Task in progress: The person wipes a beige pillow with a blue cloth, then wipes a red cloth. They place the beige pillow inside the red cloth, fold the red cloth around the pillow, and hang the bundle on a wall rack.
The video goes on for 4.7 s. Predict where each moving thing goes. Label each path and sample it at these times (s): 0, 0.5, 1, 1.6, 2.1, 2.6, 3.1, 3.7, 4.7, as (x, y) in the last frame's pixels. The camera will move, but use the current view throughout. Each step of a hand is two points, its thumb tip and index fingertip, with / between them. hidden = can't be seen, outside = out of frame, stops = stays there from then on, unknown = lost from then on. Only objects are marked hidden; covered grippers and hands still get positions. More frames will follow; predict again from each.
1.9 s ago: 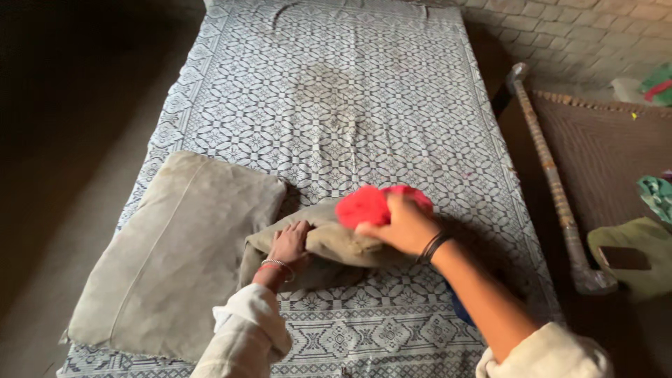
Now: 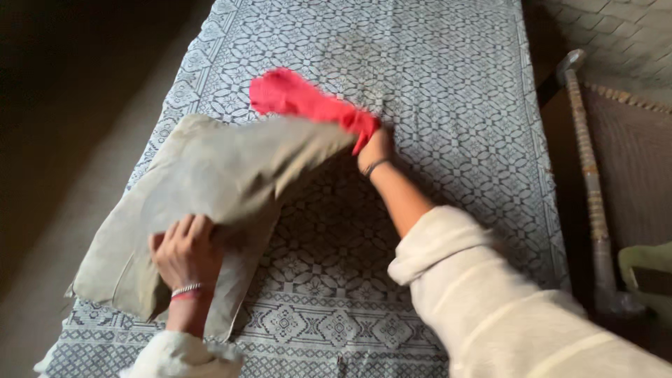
red cloth: (310, 102) (329, 147) (328, 173) (305, 202) (311, 188) (331, 167) (395, 88) (468, 132) (401, 115)
beige pillow with dark stain: (236, 184) (242, 217) (241, 256) stops
left hand: (212, 231)/(208, 235) (265, 289)/(262, 285) (296, 268)/(271, 225) (252, 177)/(260, 154) (193, 132)/(206, 126) (157, 46)/(187, 55) (164, 17)/(165, 14) (435, 128)/(418, 109) (203, 15)/(219, 24)
right hand: (369, 130)/(370, 124) (382, 171)/(389, 161) (333, 208)/(340, 190) (361, 216)/(370, 207) (424, 147)/(437, 148) (531, 42)/(534, 38) outside outside outside

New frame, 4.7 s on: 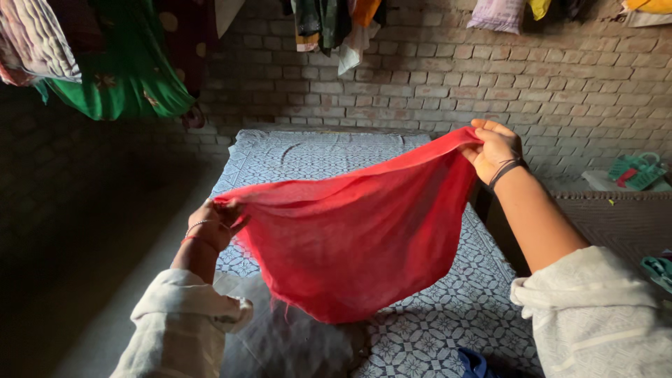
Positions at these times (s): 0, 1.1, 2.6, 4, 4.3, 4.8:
red cloth: (352, 236) (380, 243) (372, 264) (360, 304) (361, 296) (369, 283)
left hand: (214, 200)/(224, 203) (299, 211)/(302, 214) (256, 204)/(252, 209) (353, 224)/(350, 211) (353, 215)/(340, 204) (372, 209)/(363, 196)
right hand: (478, 130)/(475, 123) (457, 115)/(450, 99) (528, 179)/(528, 176) (352, 237)/(347, 192) (360, 224)/(356, 211) (372, 195)/(377, 194)

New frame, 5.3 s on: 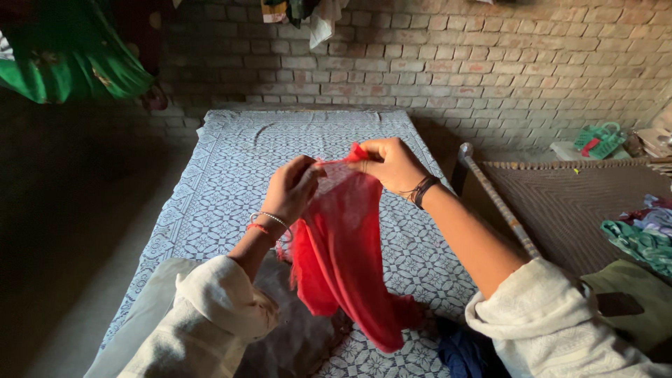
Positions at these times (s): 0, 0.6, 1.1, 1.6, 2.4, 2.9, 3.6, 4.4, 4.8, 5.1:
red cloth: (344, 250) (341, 215) (343, 213) (349, 209) (342, 205) (347, 236) (319, 245) (328, 258) (340, 224) (346, 228)
left hand: (322, 171)/(322, 177) (294, 173)/(292, 181) (254, 181)/(252, 185) (239, 180)/(236, 176) (204, 173)/(208, 173) (240, 168)/(236, 181) (274, 154)/(268, 156) (230, 173)/(235, 168) (172, 191)/(174, 199) (186, 190)/(188, 190)
right hand: (352, 164)/(352, 161) (393, 115)/(391, 119) (431, 79)/(432, 86) (469, 71)/(468, 75) (484, 73)/(484, 75) (443, 100)/(447, 107) (321, 171)/(314, 176) (362, 167)/(357, 174) (489, 86)/(480, 92) (491, 85)/(483, 90)

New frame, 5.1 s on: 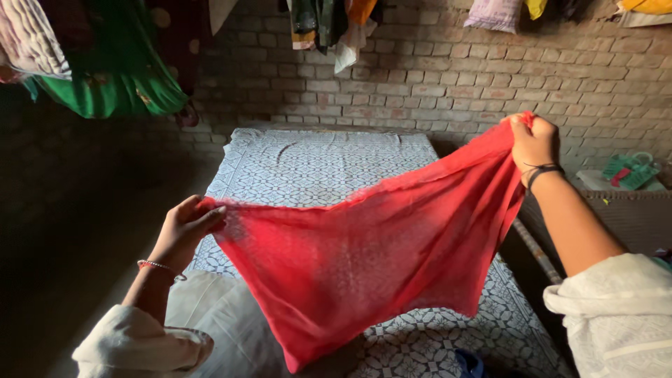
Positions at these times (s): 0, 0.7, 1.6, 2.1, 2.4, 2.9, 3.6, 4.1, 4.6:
red cloth: (368, 252) (357, 264) (363, 260) (360, 263) (353, 262) (354, 268) (370, 255) (359, 248) (335, 242)
left hand: (217, 208)/(218, 208) (216, 186)/(214, 187) (350, 223)/(363, 189) (357, 191)/(349, 192) (360, 197)/(344, 196) (365, 206)/(345, 201) (326, 229)/(308, 224) (287, 198)/(267, 210) (262, 180)/(252, 181)
right hand: (515, 118)/(506, 123) (488, 154)/(489, 154) (377, 185)/(373, 185) (371, 190)/(363, 173) (371, 192)/(358, 182) (367, 195)/(357, 192) (441, 150)/(431, 148) (433, 156)/(424, 156) (423, 154)/(422, 151)

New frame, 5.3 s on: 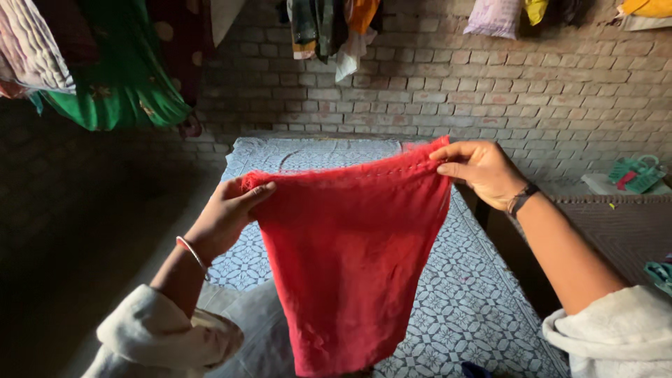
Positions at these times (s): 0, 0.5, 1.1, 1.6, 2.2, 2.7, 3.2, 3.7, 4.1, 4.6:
red cloth: (349, 257) (354, 270) (355, 253) (377, 274) (320, 250) (304, 258) (302, 249) (301, 249) (287, 253) (294, 259)
left hand: (270, 186)/(278, 187) (293, 204)/(302, 205) (285, 197)/(283, 200) (382, 207)/(363, 196) (334, 167)/(325, 170) (330, 172)/(312, 175) (312, 163)/(294, 178) (315, 165)/(283, 182) (286, 168)/(257, 186) (266, 157)/(255, 177)
right hand: (441, 170)/(434, 161) (417, 183)/(409, 176) (429, 172)/(423, 166) (384, 188)/(376, 176) (360, 272)/(355, 260) (337, 256)/(340, 234) (333, 290)/(337, 260) (318, 282)/(314, 248) (336, 276)/(325, 276) (352, 262)/(339, 262)

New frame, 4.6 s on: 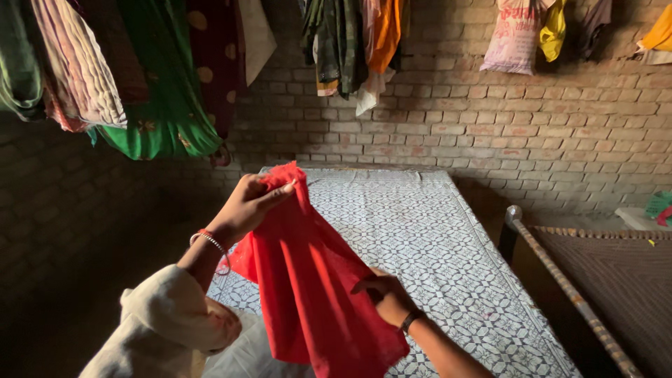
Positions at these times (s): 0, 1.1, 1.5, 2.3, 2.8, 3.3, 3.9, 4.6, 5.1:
red cloth: (313, 283) (302, 275) (306, 283) (308, 290) (326, 291) (327, 306) (341, 314) (337, 323) (331, 331)
left hand: (291, 188)/(281, 205) (211, 156)/(214, 172) (202, 167)/(203, 184) (210, 178)/(210, 195) (205, 216)/(201, 228) (203, 246)/(206, 255) (237, 251)/(243, 254) (311, 256)/(312, 265) (355, 279)/(338, 256)
right hand: (369, 291)/(355, 289) (389, 281)/(391, 278) (401, 304)/(414, 296) (428, 308)/(434, 304) (450, 277)/(443, 275) (457, 256)/(453, 251) (441, 259)/(443, 262) (387, 281)/(385, 278) (349, 281)/(351, 279)

